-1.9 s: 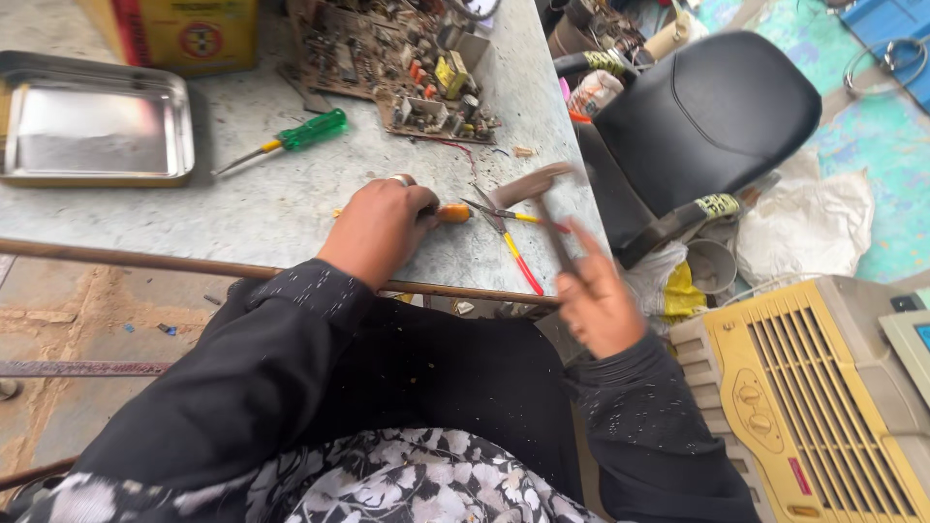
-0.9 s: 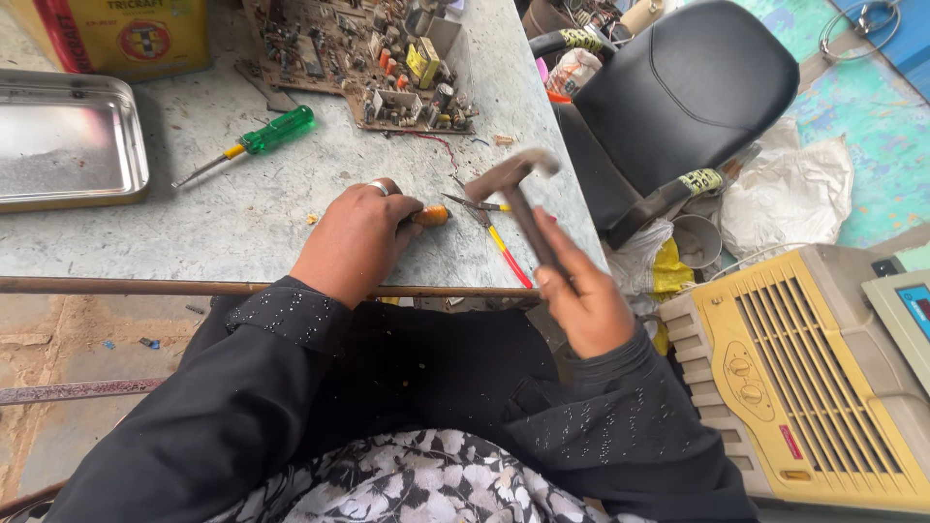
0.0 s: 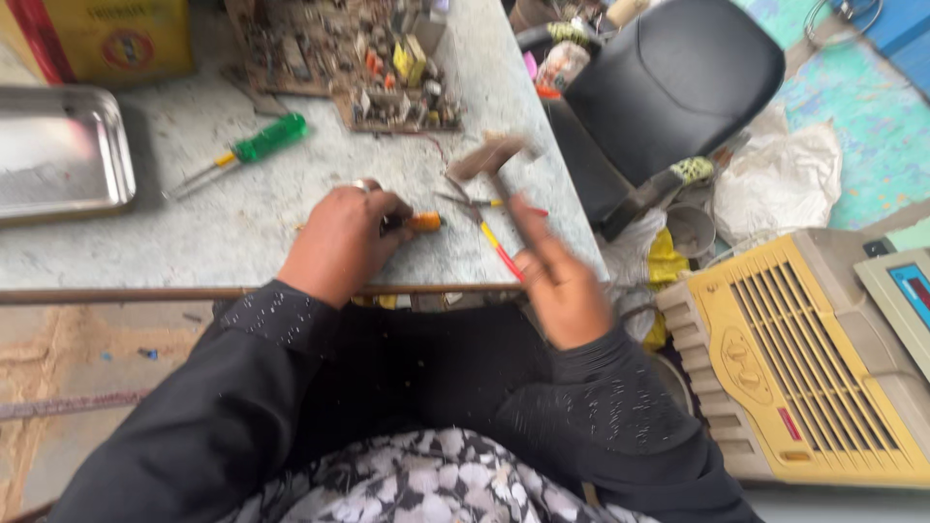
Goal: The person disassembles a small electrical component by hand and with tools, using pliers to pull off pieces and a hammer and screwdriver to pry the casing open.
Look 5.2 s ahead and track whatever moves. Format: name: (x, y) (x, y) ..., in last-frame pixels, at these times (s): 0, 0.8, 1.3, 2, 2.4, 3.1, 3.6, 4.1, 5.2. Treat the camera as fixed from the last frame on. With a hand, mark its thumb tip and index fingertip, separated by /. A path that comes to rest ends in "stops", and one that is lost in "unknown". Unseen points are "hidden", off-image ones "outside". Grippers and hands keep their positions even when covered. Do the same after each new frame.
claw hammer with dark handle: (517, 218) (556, 206) (561, 225) stops
pliers with red and yellow handles: (490, 221) (490, 221) (490, 221) (486, 250) (538, 299) (529, 371) (528, 372) (521, 260) (487, 226)
small orange electrical coil component: (418, 222) (428, 228) (434, 248) (416, 280) (414, 312) (439, 336) (450, 339) (429, 309) (473, 324)
left hand: (410, 236)/(405, 220) (415, 235)/(434, 197) (429, 247)/(446, 189) (398, 239)/(464, 218) (387, 252)/(424, 270) (425, 279)/(486, 274) (454, 385)/(491, 288) (447, 337)/(461, 273) (476, 326)/(451, 247)
right hand: (521, 259)/(519, 203) (563, 248)/(569, 212) (485, 270)/(517, 207) (482, 316)/(517, 228) (531, 355)/(550, 282) (556, 406)/(550, 349) (559, 412)/(542, 354) (520, 317)/(538, 248) (500, 344)/(498, 314)

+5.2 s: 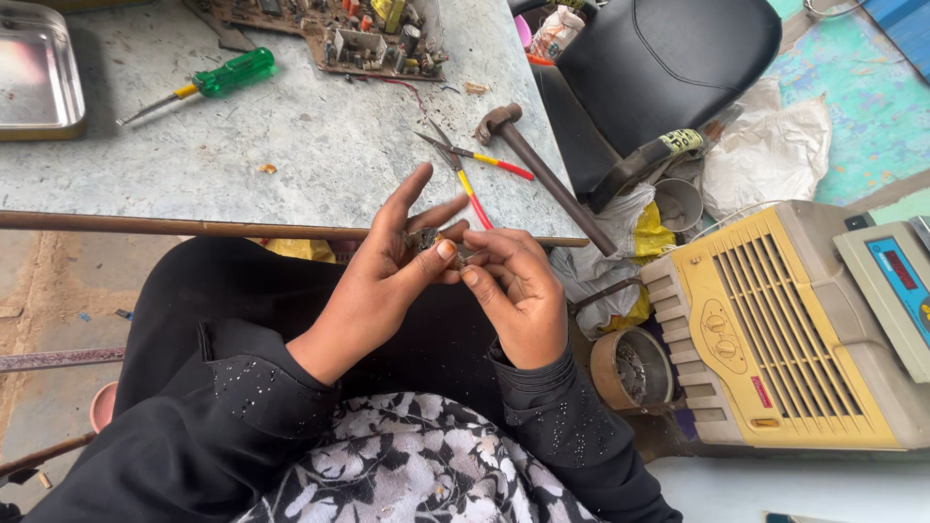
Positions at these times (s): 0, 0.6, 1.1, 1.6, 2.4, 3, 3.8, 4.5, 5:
pliers with red and yellow handles: (465, 164) (465, 164) (465, 164) (465, 164) (493, 312) (481, 335) (482, 342) (469, 364) (618, 340)
small orange electrical coil component: (443, 250) (482, 267) (479, 276) (459, 249) (423, 216) (438, 234) (436, 239) (405, 243) (413, 252)
left hand: (445, 250)/(424, 173) (467, 269)/(480, 240) (476, 294)/(484, 254) (448, 252)/(462, 221) (418, 229)/(425, 187) (435, 253)/(442, 204) (433, 255)/(438, 211) (406, 276)/(422, 224) (407, 248)/(436, 224)
right hand: (470, 270)/(468, 241) (494, 290)/(503, 256) (503, 278)/(501, 270) (453, 193)/(488, 140) (541, 342)/(462, 309) (512, 362)/(440, 324) (542, 399)/(423, 317) (486, 410)/(421, 387) (601, 393)/(579, 308)

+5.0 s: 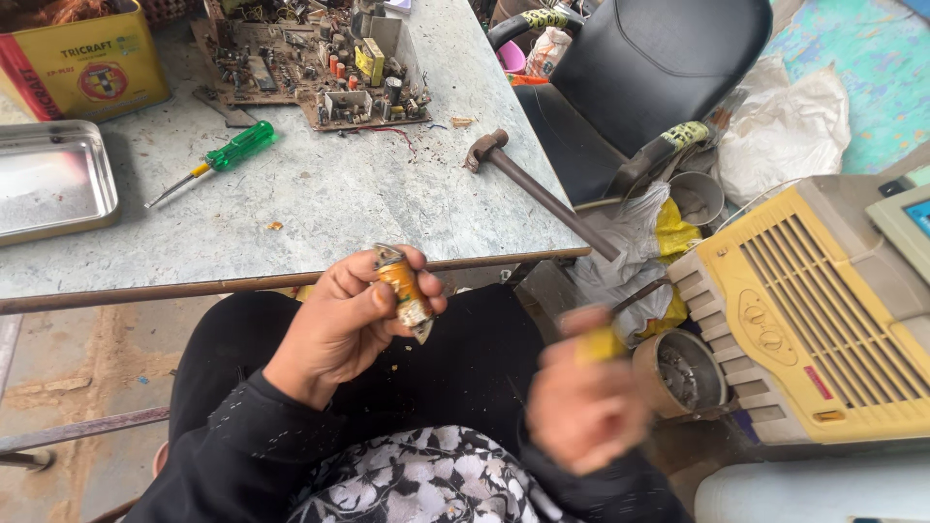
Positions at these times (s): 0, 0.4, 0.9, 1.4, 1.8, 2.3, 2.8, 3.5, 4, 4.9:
pliers with red and yellow handles: (596, 349) (515, 312) (462, 306) (484, 315) (485, 315) (490, 327) (494, 336) (508, 321) (454, 206) (452, 201)
small orange electrical coil component: (403, 289) (397, 264) (409, 277) (440, 286) (438, 285) (445, 304) (441, 300) (450, 295) (397, 257) (431, 282)
left hand: (394, 287)/(422, 261) (391, 267)/(406, 229) (412, 298)/(399, 259) (439, 309)/(437, 273) (441, 301)/(428, 263) (442, 322)/(429, 292) (438, 317)/(434, 277) (443, 301)/(449, 269) (372, 249)/(401, 218) (438, 306)/(421, 271)
right hand: (595, 401)/(563, 321) (484, 355)/(492, 268) (463, 350)/(466, 263) (480, 342)/(479, 285) (485, 352)/(485, 277) (488, 354)/(484, 298) (497, 374)/(490, 301) (504, 347)/(499, 297) (436, 207)/(446, 176) (439, 298)/(439, 284)

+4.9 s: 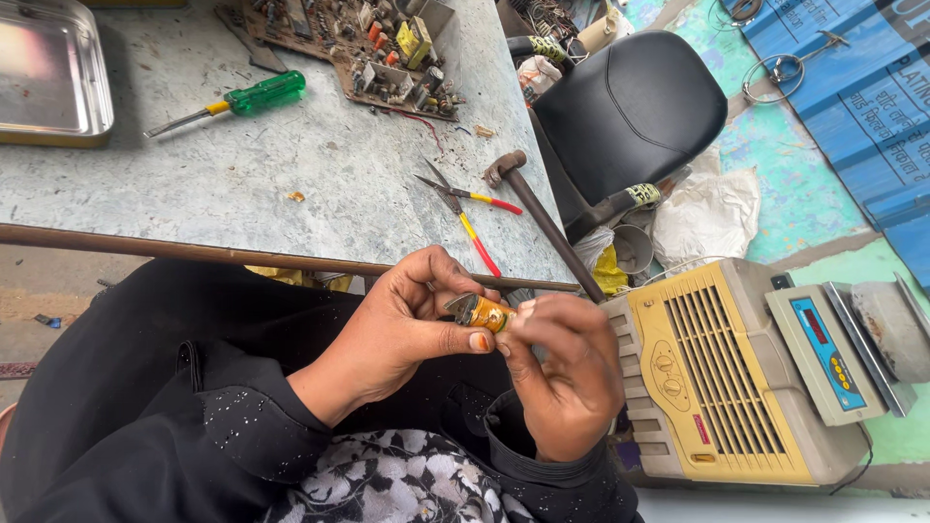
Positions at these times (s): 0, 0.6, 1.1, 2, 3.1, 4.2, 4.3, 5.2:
small orange electrical coil component: (484, 312) (489, 345) (491, 377) (520, 408) (507, 391) (453, 283) (424, 240) (383, 208)
left hand: (480, 337)/(464, 295) (488, 374)/(471, 326) (490, 406)/(488, 360) (534, 435)/(532, 396) (522, 415)/(520, 368) (465, 296)/(466, 247) (432, 250)/(435, 215) (297, 112)/(294, 58)
right hand: (494, 333)/(510, 323) (525, 368)/(536, 347) (540, 403)/(549, 388) (569, 426)/(595, 415) (571, 421)/(579, 407) (542, 355)/(546, 339) (535, 343)/(538, 324) (521, 236)/(540, 206)

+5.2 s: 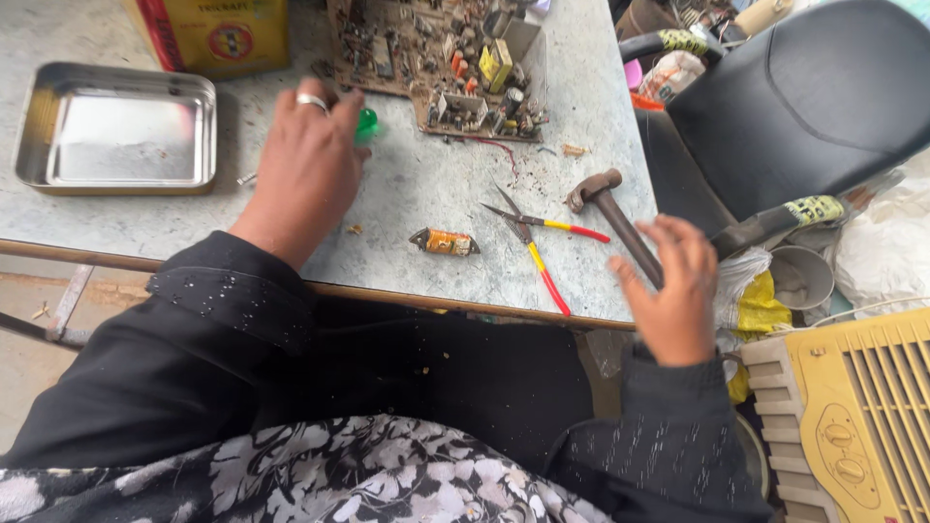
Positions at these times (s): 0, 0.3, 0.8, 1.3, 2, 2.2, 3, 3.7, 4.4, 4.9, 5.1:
claw hammer with dark handle: (636, 247) (636, 247) (636, 247) (636, 247) (636, 247) (636, 247) (636, 247) (636, 247) (690, 206) (614, 181) (796, 135)
small orange electrical coil component: (445, 243) (445, 243) (438, 237) (452, 243) (450, 243) (453, 244) (468, 246) (442, 273) stops
green-handled screwdriver: (327, 141) (326, 120) (378, 144) (464, 159) (469, 167) (474, 168) (499, 187) (477, 171) (473, 177) (463, 173) (464, 173)
left hand: (359, 148)/(354, 96) (339, 121)/(329, 109) (368, 149)/(354, 104) (463, 171)/(458, 118) (473, 180)/(480, 123) (475, 184)/(485, 131) (494, 208)/(509, 176) (481, 191)/(491, 171) (477, 199)/(489, 170) (464, 192)/(480, 177) (464, 196)/(478, 177)
right hand: (609, 272)/(637, 236) (627, 251)/(640, 220) (450, 251)/(455, 221) (456, 257)/(463, 226) (456, 260)/(462, 227) (456, 260)/(462, 226) (459, 260)/(466, 226) (551, 254)/(566, 219) (676, 219)/(692, 189) (684, 173)/(716, 77) (766, 181)/(848, 40)

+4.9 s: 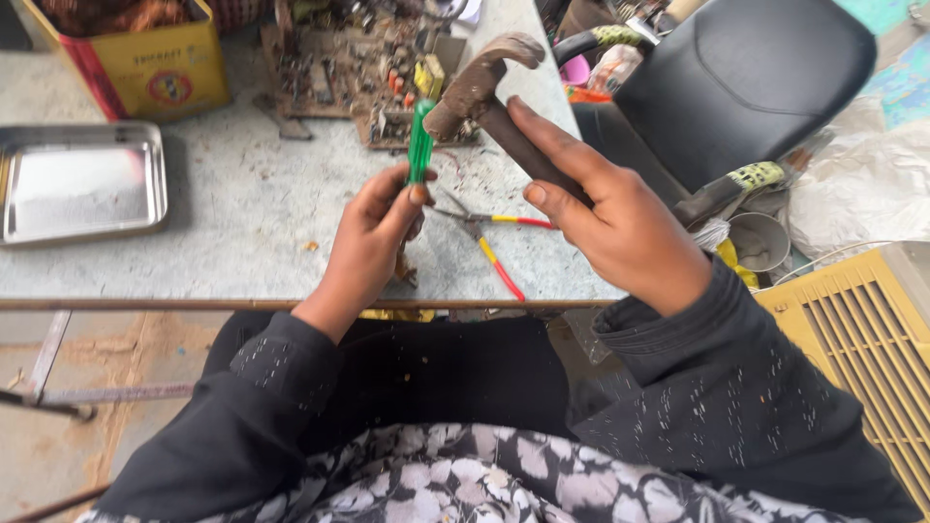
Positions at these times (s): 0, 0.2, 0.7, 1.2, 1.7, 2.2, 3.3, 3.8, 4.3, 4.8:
claw hammer with dark handle: (535, 160) (657, 101) (524, 259) (502, 279) (505, 285) (505, 285) (563, 192) (578, 186) (647, 157) (595, 238)
green-handled screwdriver: (417, 174) (417, 174) (408, 178) (413, 178) (417, 183) (420, 182) (431, 198) (424, 196) (415, 177) (389, 178)
left hand: (421, 192)/(434, 177) (420, 194)/(432, 177) (404, 189)/(425, 173) (407, 189)/(431, 177) (410, 187)/(437, 181) (411, 187)/(441, 181) (422, 203)/(442, 207) (415, 199)/(437, 204) (406, 186)/(428, 192) (376, 180)/(403, 178)
right hand: (588, 145)/(598, 65) (640, 140)/(680, 23) (523, 285)/(521, 221) (501, 306)/(499, 249) (502, 311)/(499, 256) (505, 310)/(502, 255) (578, 217)/(589, 125) (580, 220)/(583, 151) (624, 190)/(657, 112) (585, 243)/(585, 198)

